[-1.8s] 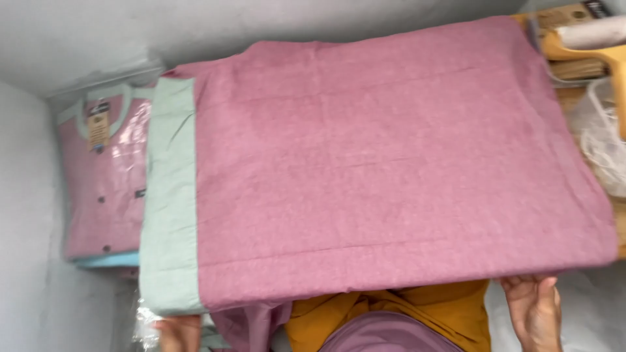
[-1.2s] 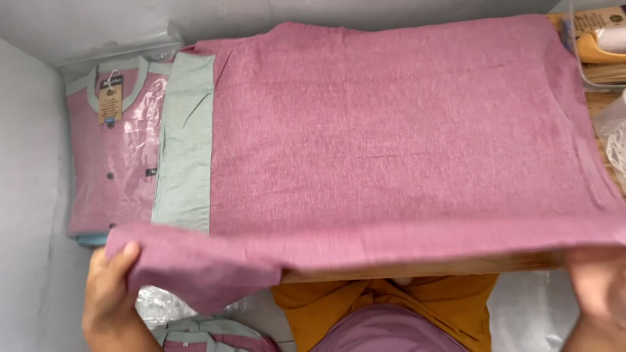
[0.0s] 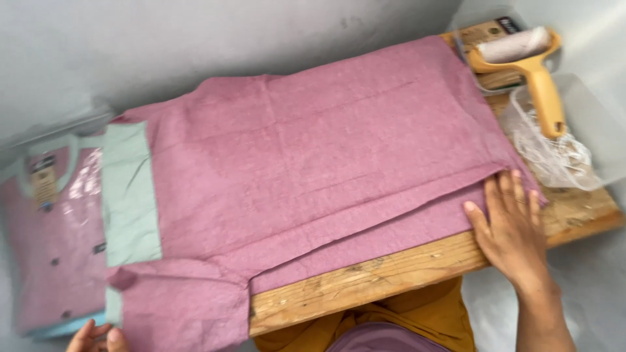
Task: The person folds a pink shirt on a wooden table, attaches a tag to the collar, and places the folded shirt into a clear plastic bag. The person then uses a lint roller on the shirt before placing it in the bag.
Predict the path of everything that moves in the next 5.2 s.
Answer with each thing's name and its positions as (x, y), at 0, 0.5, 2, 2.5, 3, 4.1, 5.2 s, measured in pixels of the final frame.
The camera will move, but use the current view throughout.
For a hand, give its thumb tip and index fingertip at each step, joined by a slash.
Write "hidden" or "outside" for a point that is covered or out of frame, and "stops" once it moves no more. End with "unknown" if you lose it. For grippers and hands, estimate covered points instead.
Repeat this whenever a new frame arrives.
pink shirt with mint collar and cuffs: (313, 186) (325, 170) (317, 172) (318, 175) (311, 182) (322, 205) (320, 204)
left hand: (119, 324)/(95, 319) outside (140, 279)/(104, 257) (129, 306)/(132, 296) (133, 281)/(143, 262) unknown
right hand: (468, 206)/(486, 178) (470, 203)/(492, 172) (353, 227)/(356, 223) (462, 156)/(490, 119) (391, 200)/(399, 156) (512, 235)/(520, 215) (420, 173)/(424, 133)

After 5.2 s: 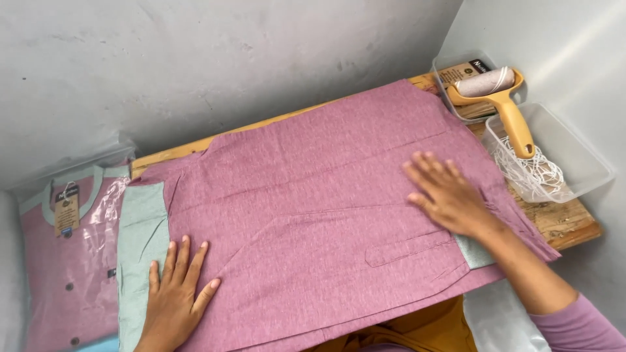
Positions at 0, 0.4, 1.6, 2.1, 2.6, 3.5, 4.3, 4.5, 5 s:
pink shirt with mint collar and cuffs: (323, 220) (323, 220) (325, 240) (322, 253) (329, 255) (309, 257) (314, 255) (314, 256) (324, 254)
left hand: (215, 282)/(202, 244) (225, 249)/(214, 218) (124, 218)/(110, 217) (113, 238)/(104, 236) (131, 226)/(124, 219) (134, 242)/(124, 239) (135, 234)/(127, 233) (137, 232)/(129, 233) (137, 230)/(137, 209)
right hand: (412, 192)/(413, 158) (344, 207)/(339, 170) (463, 120)/(455, 113) (474, 208)/(448, 192) (371, 189)/(364, 154) (166, 199)/(188, 211) (259, 182)/(276, 176) (297, 162)/(290, 151) (402, 147)/(408, 163)

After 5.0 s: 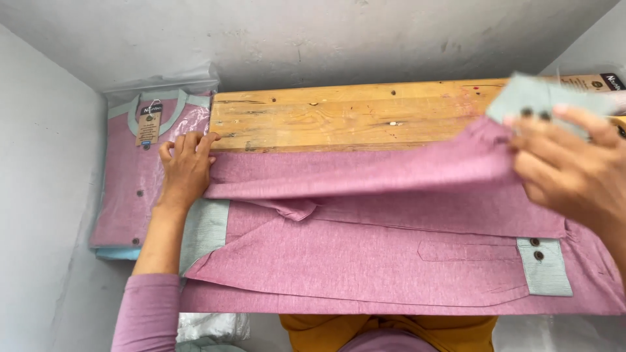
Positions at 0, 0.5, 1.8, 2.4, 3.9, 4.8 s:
pink shirt with mint collar and cuffs: (391, 230) (384, 234) (395, 234) (400, 221) (444, 215) (437, 210)
left hand: (210, 158)/(215, 138) (250, 212)/(246, 196) (209, 180)/(227, 177) (300, 243)/(297, 193) (525, 137)/(530, 150) (513, 230)/(536, 214)
right hand: (524, 142)/(522, 161) (544, 212)/(516, 181) (537, 228)/(557, 193) (470, 230)/(483, 186) (573, 306)/(580, 310) (584, 248)/(571, 214)

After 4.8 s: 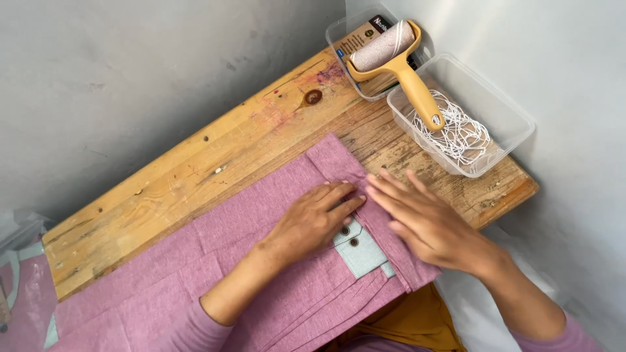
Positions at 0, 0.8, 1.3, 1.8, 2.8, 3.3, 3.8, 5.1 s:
pink shirt with mint collar and cuffs: (249, 269) (240, 272) (237, 276) (244, 280) (289, 247) (289, 241) (270, 254) (232, 285)
left hand: (352, 225)/(365, 199) (357, 223)/(356, 215) (357, 220)/(353, 217) (394, 170)/(380, 166) (211, 266)/(200, 227) (190, 274)/(176, 238) (181, 286)/(165, 249) (157, 310)/(93, 286)
right hand: (392, 227)/(372, 198) (354, 196)/(348, 160) (369, 200)/(380, 198) (362, 219)/(370, 217) (363, 295)/(355, 268) (391, 337)/(383, 317) outside/(371, 340) (364, 284)/(373, 247)

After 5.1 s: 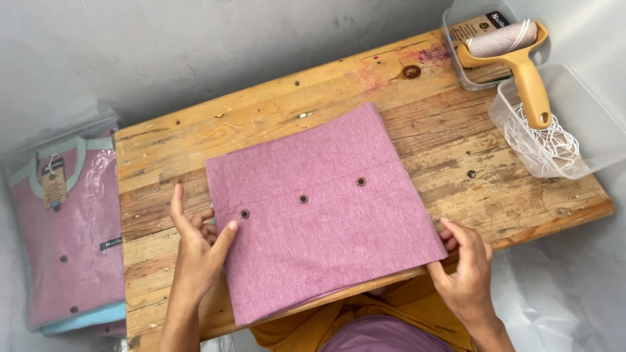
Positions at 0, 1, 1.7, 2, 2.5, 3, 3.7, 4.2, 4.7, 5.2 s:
pink shirt with mint collar and cuffs: (318, 215) (322, 219) (315, 222) (319, 223) (322, 226) (322, 226) (336, 225) (333, 104) (329, 201) (317, 226)
left hand: (236, 221)/(180, 183) (235, 247)/(230, 214) (245, 277)/(230, 243) (249, 279)/(236, 250) (254, 285)/(250, 259) (282, 261)/(249, 220) (252, 245)/(232, 247) (190, 132)/(181, 129) (241, 135)/(247, 140) (279, 154)/(268, 145)
right hand: (425, 254)/(447, 221) (456, 247)/(428, 212) (413, 210)/(410, 162) (441, 231)/(446, 199) (445, 223)/(419, 193) (360, 210)/(353, 159) (393, 179)/(416, 171) (450, 124)/(495, 61) (410, 248)/(384, 257) (332, 260)/(326, 239)

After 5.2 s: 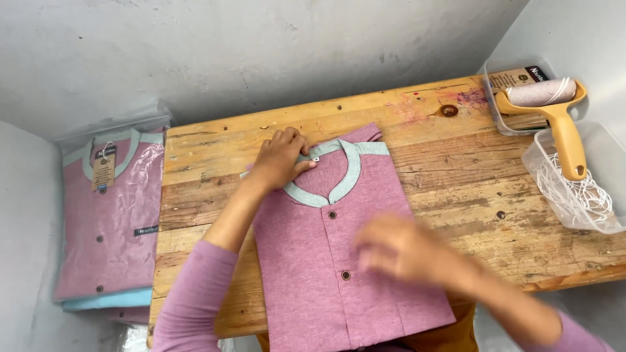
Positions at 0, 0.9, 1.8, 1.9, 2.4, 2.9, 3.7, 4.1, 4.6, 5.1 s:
left hand: (314, 171)/(305, 162) (348, 179)/(348, 167) (357, 155)/(350, 141) (341, 151)/(337, 139) (268, 185)/(258, 174) (277, 183)/(271, 150) (307, 328)/(274, 273) (299, 330)/(289, 292) (280, 144)/(286, 137) (285, 143)/(289, 139)
right hand: (359, 278)/(354, 257) (381, 147)/(372, 126) (370, 150)/(363, 140) (371, 151)/(366, 146) (363, 160)/(366, 148) (351, 159)/(357, 132) (401, 283)/(406, 229) (448, 332)/(413, 322) outside/(427, 324) (624, 191)/(604, 186)

